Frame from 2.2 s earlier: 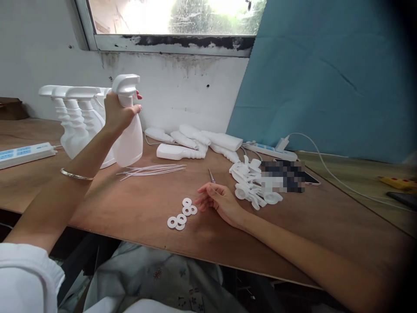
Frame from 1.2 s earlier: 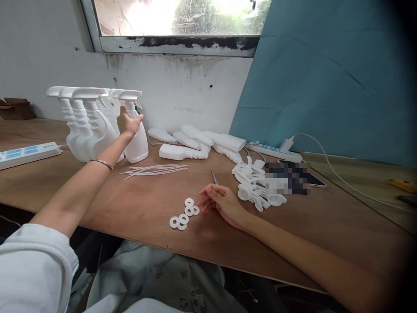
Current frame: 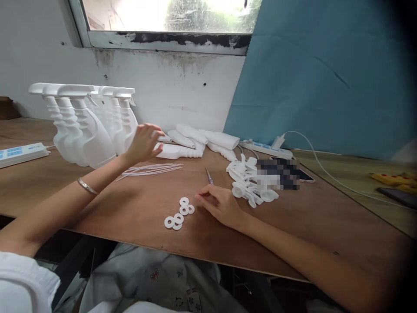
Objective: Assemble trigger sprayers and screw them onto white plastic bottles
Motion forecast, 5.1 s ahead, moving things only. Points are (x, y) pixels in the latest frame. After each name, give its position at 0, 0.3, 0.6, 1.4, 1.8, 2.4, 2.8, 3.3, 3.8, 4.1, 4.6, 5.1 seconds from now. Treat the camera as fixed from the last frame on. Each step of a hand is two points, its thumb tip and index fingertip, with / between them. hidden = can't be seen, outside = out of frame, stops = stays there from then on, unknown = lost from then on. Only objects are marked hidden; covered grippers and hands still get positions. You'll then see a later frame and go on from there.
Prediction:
white trigger sprayer head: (240, 190) (250, 188) (241, 190) (208, 188) (196, 197) (198, 195) (198, 193) (197, 197) stops
white ring washer: (184, 202) (184, 202) (184, 203) (187, 186) (191, 184) (195, 190) (197, 188) (196, 191) stops
slim pen-like tool: (210, 177) (210, 177) (210, 177) (203, 181) stops
left hand: (163, 147)/(163, 139) (184, 210)/(187, 200) (181, 210)/(184, 203) (190, 190)/(189, 187) (192, 188)/(194, 182) (196, 198)/(198, 188) (197, 200)/(195, 184) (196, 199)/(193, 194) (194, 199)/(192, 196) (194, 198)/(192, 197) (194, 203)/(192, 199) (193, 203)/(193, 200)
right hand: (199, 195)/(198, 197) (224, 185)/(218, 179) (228, 193)/(222, 194) (218, 193)/(208, 183) (199, 200)/(195, 189) (196, 200)/(200, 182) (197, 198)/(200, 185) (196, 200)/(199, 197) (196, 200)/(197, 200) stops

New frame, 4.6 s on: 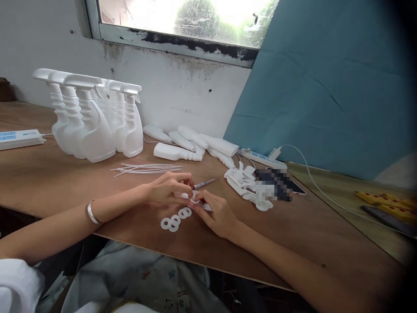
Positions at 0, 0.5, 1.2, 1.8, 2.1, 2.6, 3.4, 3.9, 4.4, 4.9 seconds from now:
white trigger sprayer head: (198, 201) (197, 201) (197, 199) (196, 201) (196, 201) (196, 198) (198, 192) stops
thin white dip tube: hidden hidden hidden hidden hidden hidden (161, 168) (170, 132) (173, 145) (178, 146)
left hand: (192, 205)/(191, 201) (192, 205)/(191, 203) (192, 199)/(190, 199) (192, 206)/(193, 196) (193, 206)/(195, 197) (180, 172)/(180, 168) (154, 173)/(152, 174) (171, 146)/(167, 144) (178, 162)/(172, 163) (179, 171)/(173, 171)
right hand: (194, 205)/(194, 203) (194, 205)/(194, 203) (193, 204)/(194, 203) (192, 205)/(198, 195) (192, 205)/(197, 196) (194, 203)/(198, 191) (198, 197)/(198, 184) stops

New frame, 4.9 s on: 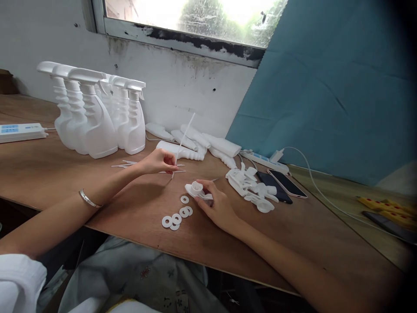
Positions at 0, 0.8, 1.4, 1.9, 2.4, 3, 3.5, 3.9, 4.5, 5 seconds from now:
thin white dip tube: (181, 144) (172, 142) (173, 140) (182, 137) (192, 136) (180, 136) (194, 134) (202, 132) (196, 134) (204, 135)
left hand: (181, 170)/(176, 170) (194, 172)/(189, 171) (194, 175)/(189, 173) (196, 178)/(190, 176) (199, 183)/(194, 176) (198, 182)/(192, 177) (201, 182)/(194, 177) (196, 182)/(197, 181) (190, 179)/(193, 182) (194, 181)/(196, 184)

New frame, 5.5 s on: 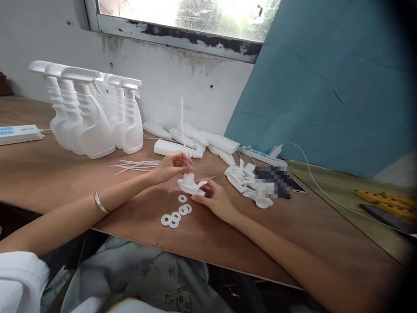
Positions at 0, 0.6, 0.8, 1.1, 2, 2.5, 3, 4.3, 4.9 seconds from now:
white trigger sprayer head: (191, 185) (204, 181) (210, 180) (217, 179) (240, 173) (271, 160) (273, 161) (223, 168) (228, 170)
thin white dip tube: (184, 137) (164, 149) (169, 154) (179, 154) (202, 155) (226, 159) (227, 162) (205, 168) hidden
white plastic bottle body: (174, 148) (174, 148) (174, 148) (174, 148) (171, 149) (169, 149) (169, 149) (174, 155) (185, 159)
left hand: (195, 169)/(190, 165) (196, 172)/(190, 164) (183, 160)/(181, 149) (159, 158)/(163, 142) (154, 155)/(157, 145) (154, 154)/(156, 145) (154, 154)/(156, 145) (161, 160)/(160, 147) (172, 165)/(169, 146)
right hand: (193, 196)/(196, 185) (207, 178)/(203, 177) (213, 174)/(210, 175) (221, 172)/(220, 174) (237, 171)/(243, 168) (262, 161)/(263, 160) (272, 159)/(275, 157) (219, 172)/(224, 166) (219, 173)/(229, 167)

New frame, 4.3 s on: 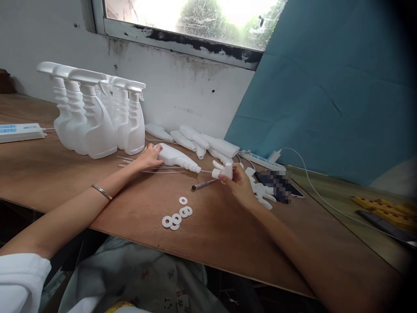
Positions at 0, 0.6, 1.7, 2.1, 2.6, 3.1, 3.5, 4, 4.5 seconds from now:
white trigger sprayer head: (223, 171) (229, 173) (237, 178) (237, 177) (236, 178) (235, 177) (233, 178) (236, 177) (230, 179)
white plastic bottle body: (177, 157) (187, 161) (189, 154) (190, 155) (189, 154) (191, 154) (188, 157) stops
left hand: (162, 161)/(162, 149) (173, 167)/(170, 148) (176, 158)/(171, 140) (177, 155)/(173, 142) (170, 149)/(166, 136) (168, 139)/(164, 140) (168, 142)/(160, 142) (169, 162)/(173, 138) (170, 155)/(169, 132)
right hand: (220, 175)/(225, 170) (220, 176)/(229, 170) (227, 174)/(233, 170) (222, 180)/(234, 171) (220, 178)/(231, 172) (223, 175)/(232, 170) (220, 178)/(229, 173) (222, 177)/(232, 171) (220, 176)/(222, 170)

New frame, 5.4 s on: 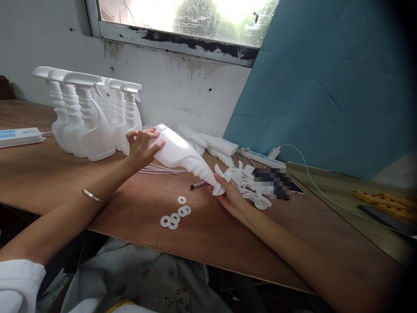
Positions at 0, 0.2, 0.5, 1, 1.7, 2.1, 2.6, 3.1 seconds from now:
white trigger sprayer head: (220, 182) (217, 185) (215, 185) (207, 191) (193, 162) (181, 148) (108, 82) (84, 83)
white plastic bottle body: (179, 151) (176, 149) (174, 149) (156, 158) (145, 159) (138, 154) (102, 141) (99, 140)
left hand: (162, 145)/(161, 142) (159, 143)/(158, 140) (161, 143)/(160, 138) (194, 179)/(212, 182) (174, 161)/(182, 154) (163, 152)/(171, 142) (120, 115)/(118, 104) (107, 122)/(87, 105)
right hand: (214, 174)/(211, 176) (211, 176)/(208, 178) (212, 176)/(207, 177) (202, 190)/(197, 186) (206, 191)/(194, 189) (205, 187)/(193, 190) (201, 188)/(194, 188) (200, 189)/(194, 189)

